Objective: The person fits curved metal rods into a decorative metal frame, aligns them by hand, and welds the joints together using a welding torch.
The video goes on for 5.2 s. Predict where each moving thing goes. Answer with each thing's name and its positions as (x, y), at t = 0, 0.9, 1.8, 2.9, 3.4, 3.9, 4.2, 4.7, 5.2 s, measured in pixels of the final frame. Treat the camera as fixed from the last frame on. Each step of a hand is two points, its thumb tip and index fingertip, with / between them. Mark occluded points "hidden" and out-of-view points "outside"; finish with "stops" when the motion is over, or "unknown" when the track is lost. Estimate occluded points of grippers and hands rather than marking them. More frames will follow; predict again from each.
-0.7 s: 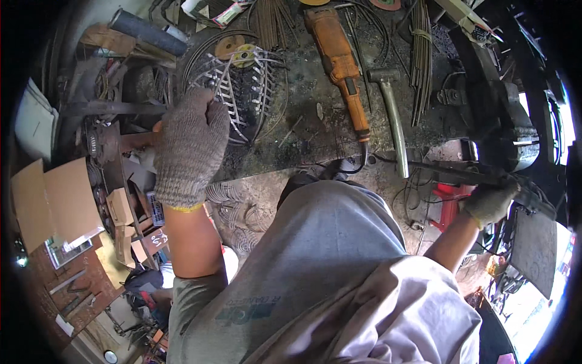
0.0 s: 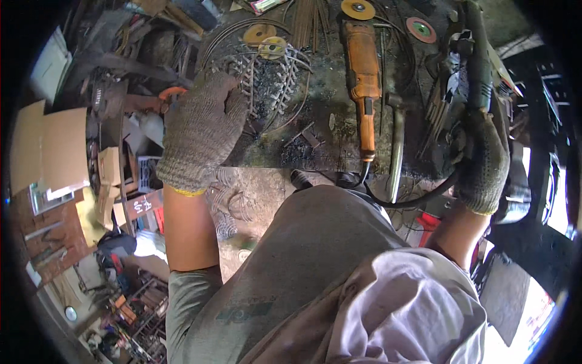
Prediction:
welding torch (electrode holder with electrode): (478, 77) (421, 73) (422, 74) (415, 76) (415, 79) (368, 44) (337, 50) (328, 54) (331, 52)
curved metal rod: (251, 82) (248, 64) (248, 64) (270, 65) (269, 72) (267, 74) (266, 76) (261, 87) (261, 82)
left hand: (234, 93)/(232, 83) (226, 112)/(225, 95) (225, 107)/(225, 91) (259, 119)/(254, 99) (264, 124)/(258, 106) (268, 130)/(258, 108) (268, 133)/(257, 115) (260, 143)/(251, 134) (255, 137)/(245, 121)
right hand: (477, 118)/(475, 99) (430, 107)/(432, 88) (428, 104)/(418, 98) (415, 100)/(406, 93) (414, 105)/(405, 102) (372, 61)/(354, 62) (337, 70)/(325, 71) (330, 76)/(318, 72) (329, 72)/(316, 67)

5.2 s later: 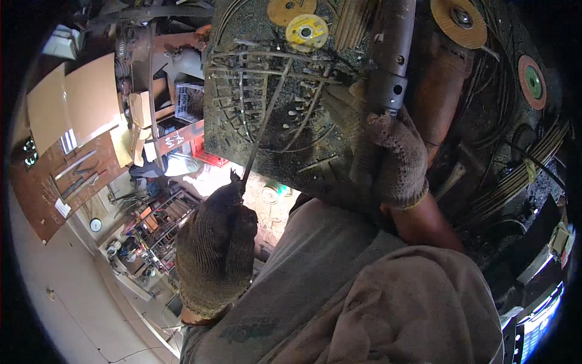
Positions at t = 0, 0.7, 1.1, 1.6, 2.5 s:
welding torch (electrode holder with electrode): (390, 77) (408, 79) (405, 78) (485, 115) (500, 182)
left hand: (243, 215)/(235, 189) (258, 209)/(243, 187) (255, 210)/(241, 190) (255, 206)/(246, 187) (254, 190)/(248, 177)
right hand: (373, 120)/(362, 89) (389, 125)/(383, 93) (383, 123)/(382, 89) (477, 169)/(456, 127) (487, 220)/(488, 187)

